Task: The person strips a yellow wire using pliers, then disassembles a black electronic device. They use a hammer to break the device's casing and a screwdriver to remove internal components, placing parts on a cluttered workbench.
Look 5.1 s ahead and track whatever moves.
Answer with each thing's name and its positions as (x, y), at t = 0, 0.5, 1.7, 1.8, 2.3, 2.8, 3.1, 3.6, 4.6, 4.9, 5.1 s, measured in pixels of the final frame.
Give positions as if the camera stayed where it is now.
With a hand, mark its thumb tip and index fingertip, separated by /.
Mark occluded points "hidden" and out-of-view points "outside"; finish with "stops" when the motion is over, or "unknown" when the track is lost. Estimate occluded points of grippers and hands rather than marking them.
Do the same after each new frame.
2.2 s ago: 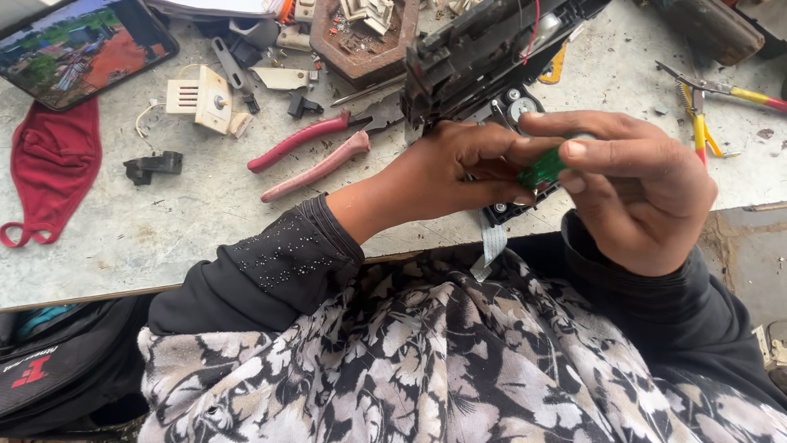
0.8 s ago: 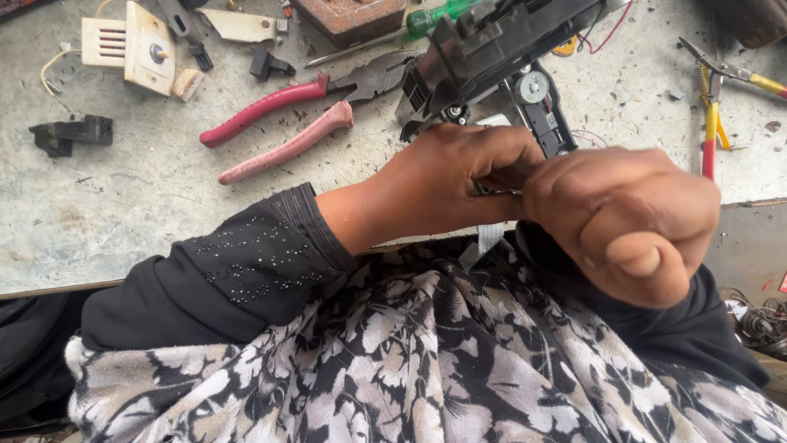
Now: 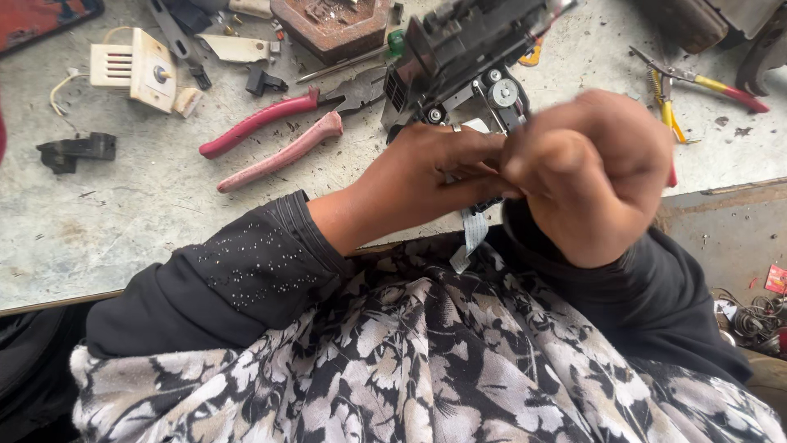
small green screwdriver handle: hidden hidden (642, 179) (665, 167) (707, 127) (608, 93) stops
screwdriver shaft with yellow collar: hidden hidden (530, 189) (546, 182) (593, 103) (562, 65) stops
large green screwdriver: (396, 43) (396, 43) (396, 43) (396, 43) hidden hidden hidden hidden (636, 183) (622, 183) (620, 182)
black disc drive mechanism: (473, 71) (474, 79) (491, 88) (492, 86) (495, 56) (519, 63) (507, 60) (498, 39) (488, 94) (480, 96) (479, 92)
left hand: (503, 192)/(521, 155) (506, 209)/(517, 168) (504, 213)/(532, 184) (503, 212)/(531, 184) (480, 142)/(502, 88) (477, 138)/(494, 111) (450, 77)/outside (447, 86)/outside (435, 102)/(486, 89) (437, 107)/(490, 83) (447, 117)/(491, 90)
right hand: (566, 147)/(530, 169) (577, 240)/(542, 247) (628, 160)/(660, 143) (666, 150)/(693, 141) (711, 114)/(719, 116) (610, 64)/(629, 18) outside outside (704, 156)/(727, 122) (695, 155)/(721, 116) (689, 154)/(720, 124)

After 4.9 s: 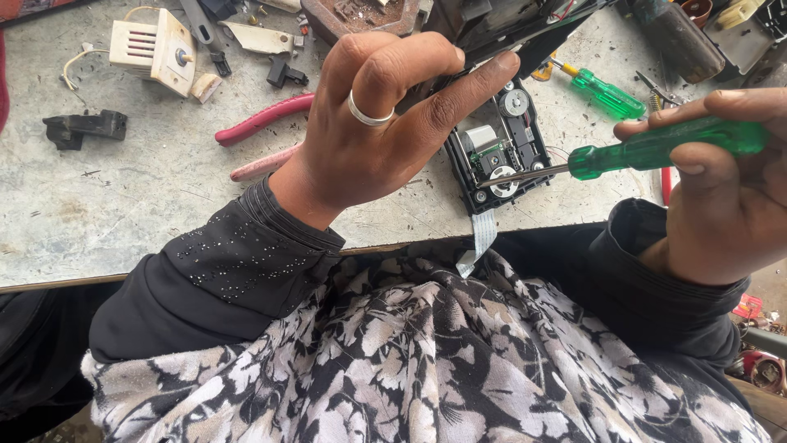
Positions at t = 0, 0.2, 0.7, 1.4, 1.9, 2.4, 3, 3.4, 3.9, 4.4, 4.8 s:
large green screwdriver: (639, 151) (638, 149) (635, 155) (628, 136) (616, 135) (615, 165) (620, 145) (638, 127) (653, 146) (638, 155) (631, 157)
black disc drive mechanism: (498, 80) (497, 77) (496, 75) (488, 77) (486, 76) (485, 79) (483, 79) (481, 77) (484, 83) (480, 84) (477, 86)
left hand: (455, 91)/(513, 64) (464, 101)/(512, 71) (464, 94)/(511, 64) (517, 196)/(528, 168) (511, 190)/(518, 172) (511, 201)/(522, 180) (509, 192)/(521, 172) (507, 188)/(527, 167) (510, 178)/(536, 161) (508, 189)/(534, 170) (508, 192)/(533, 175)
right hand: (692, 146)/(714, 113) (686, 145)/(713, 120) (677, 147)/(708, 123) (548, 147)/(648, 98) (563, 146)/(623, 84) (571, 170)/(623, 113) (599, 155)/(607, 102) (594, 121)/(653, 79) (673, 124)/(720, 87) (664, 143)/(710, 109) (651, 143)/(704, 108)

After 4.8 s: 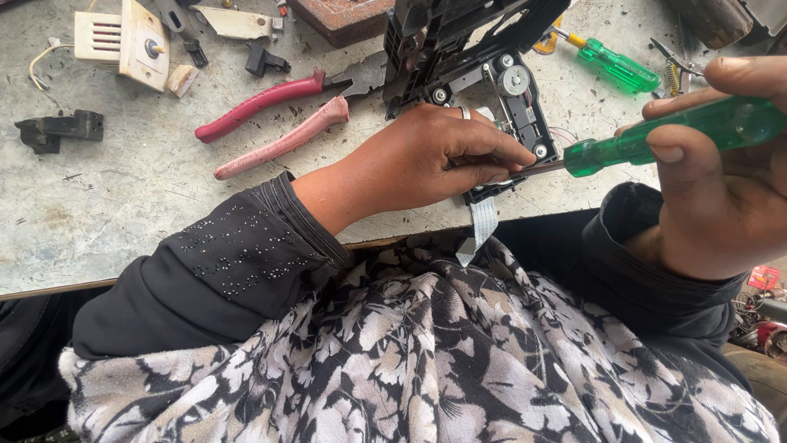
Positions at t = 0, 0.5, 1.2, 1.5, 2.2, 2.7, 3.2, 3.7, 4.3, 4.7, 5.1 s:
small green screwdriver handle: (617, 65) (617, 65) (617, 65) (617, 65) (617, 65) (621, 85) (625, 104) (538, 121) (524, 119) stops
screwdriver shaft with yellow collar: (569, 37) (569, 37) (569, 37) (569, 37) (569, 37) (567, 31) (702, 37) (666, 68) (630, 128) (692, 122) (777, 80)
large green screwdriver: (637, 144) (633, 154) (589, 178) (596, 139) outside (595, 21) stops
black disc drive mechanism: (470, 64) (472, 64) (471, 63) (456, 56) (519, 30) stops
left hand: (504, 180)/(531, 161) (504, 185)/(532, 169) (505, 196)/(520, 177) (503, 188)/(515, 164) (505, 150)/(534, 108) (492, 138)/(518, 91) (500, 120)/(523, 14) (516, 161)/(535, 110) (510, 144)/(542, 105) stops
right hand: (661, 124)/(722, 82) (633, 151)/(703, 105) (585, 200)/(618, 144) (563, 159)/(626, 80) (617, 2)/outside (562, 59)/(576, 50) (639, 76)/(653, 65) (613, 96)/(615, 85) (639, 153)/(653, 127) (678, 134)/(689, 110) (694, 124)/(781, 59)

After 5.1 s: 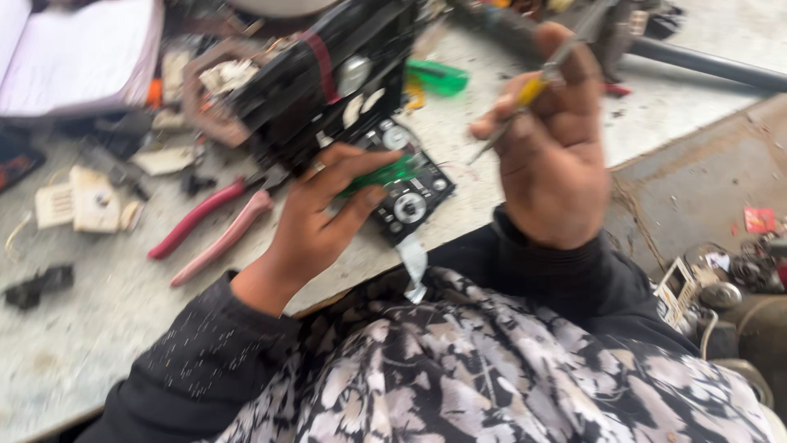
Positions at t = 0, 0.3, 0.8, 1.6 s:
small green screwdriver handle: (384, 175) (375, 176) (352, 182) (356, 195)
screwdriver shaft with yellow collar: (531, 91) (490, 131) (493, 147) (445, 193)
left hand: (381, 192)/(393, 159) (373, 194)/(382, 158) (354, 203)/(360, 169) (356, 208)/(365, 182)
right hand: (519, 132)/(552, 66) (444, 165)/(474, 122) (434, 176)/(476, 148) (416, 211)/(437, 192)

